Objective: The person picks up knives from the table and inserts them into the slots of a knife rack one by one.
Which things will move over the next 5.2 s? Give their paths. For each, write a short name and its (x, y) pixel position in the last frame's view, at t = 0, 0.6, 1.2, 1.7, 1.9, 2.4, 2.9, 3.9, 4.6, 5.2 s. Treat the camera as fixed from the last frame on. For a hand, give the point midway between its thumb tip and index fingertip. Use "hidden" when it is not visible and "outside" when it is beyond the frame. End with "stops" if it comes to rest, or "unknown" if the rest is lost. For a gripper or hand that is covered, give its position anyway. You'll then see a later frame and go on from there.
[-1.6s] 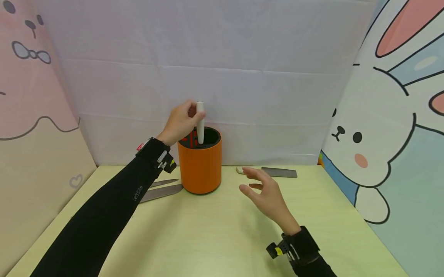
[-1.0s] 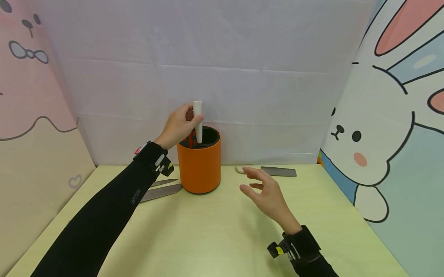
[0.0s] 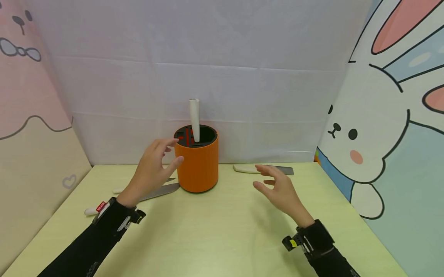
square-tipped knife with cream handle: (263, 169) (263, 169) (263, 169) (263, 169) (263, 169) (263, 169) (263, 169) (265, 172) (265, 176) (265, 179)
left hand: (180, 150) (184, 187) (185, 196) stops
right hand: (254, 175) (259, 179) (264, 187) (261, 186) (258, 180) (255, 176) (249, 174) (251, 176) (253, 179) (252, 184)

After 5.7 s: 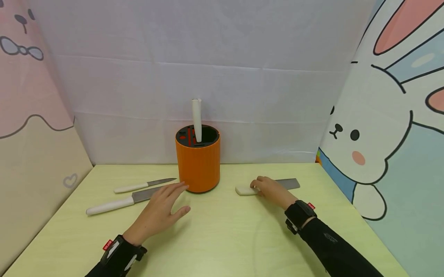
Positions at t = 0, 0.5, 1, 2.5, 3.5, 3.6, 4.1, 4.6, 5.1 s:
square-tipped knife with cream handle: (268, 187) (263, 193) (255, 196) (239, 180) (229, 183) stops
right hand: (254, 191) (248, 196) (242, 197) (235, 176) (229, 174) stops

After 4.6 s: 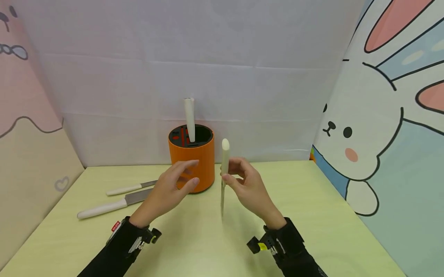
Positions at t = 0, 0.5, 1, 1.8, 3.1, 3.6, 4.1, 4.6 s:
square-tipped knife with cream handle: (223, 178) (222, 179) (222, 178) (221, 178) (216, 173) (207, 159) (195, 139) (182, 116)
left hand: (198, 172) (216, 151) (224, 147) (226, 151) (220, 139) (211, 121) (198, 96) (181, 63)
right hand: (223, 170) (221, 171) (220, 172) (220, 172) (225, 170) (238, 177) (240, 180) (240, 180)

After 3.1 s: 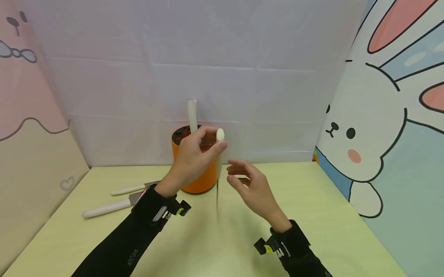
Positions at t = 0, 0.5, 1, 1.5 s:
square-tipped knife with cream handle: (219, 173) (209, 159) (197, 139) (184, 117)
left hand: (223, 140) (214, 122) (200, 98) (184, 65)
right hand: (227, 170) (240, 177) (242, 180) (242, 180)

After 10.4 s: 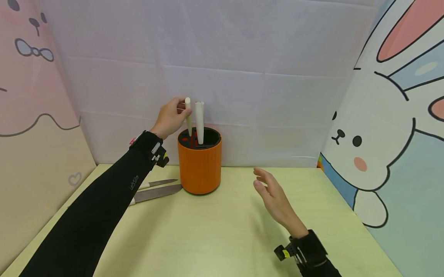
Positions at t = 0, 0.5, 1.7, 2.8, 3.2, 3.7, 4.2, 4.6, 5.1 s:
large santoku knife with white handle: (138, 198) (138, 198) (138, 198) (138, 198) (138, 198) (138, 198) (135, 197) (134, 199) (135, 209)
left hand: (189, 106) (187, 109) (177, 174) (171, 203) (150, 196) (125, 200) (118, 206) (118, 208) (117, 218)
right hand: (254, 176) (255, 176) (260, 181) (250, 201) stops

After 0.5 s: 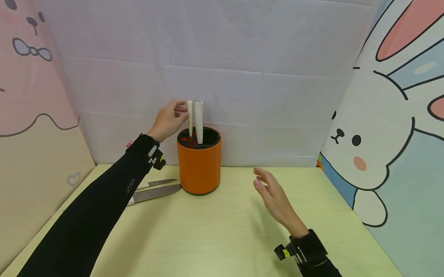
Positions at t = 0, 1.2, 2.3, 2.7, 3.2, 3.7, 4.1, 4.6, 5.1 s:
large santoku knife with white handle: (137, 198) (137, 198) (137, 198) (137, 198) (137, 198) (134, 197) (133, 199) (134, 209) (151, 214)
left hand: (186, 109) (176, 173) (171, 203) (149, 196) (124, 200) (117, 206) (117, 208) (116, 219) (133, 222)
right hand: (254, 175) (259, 181) (249, 200) stops

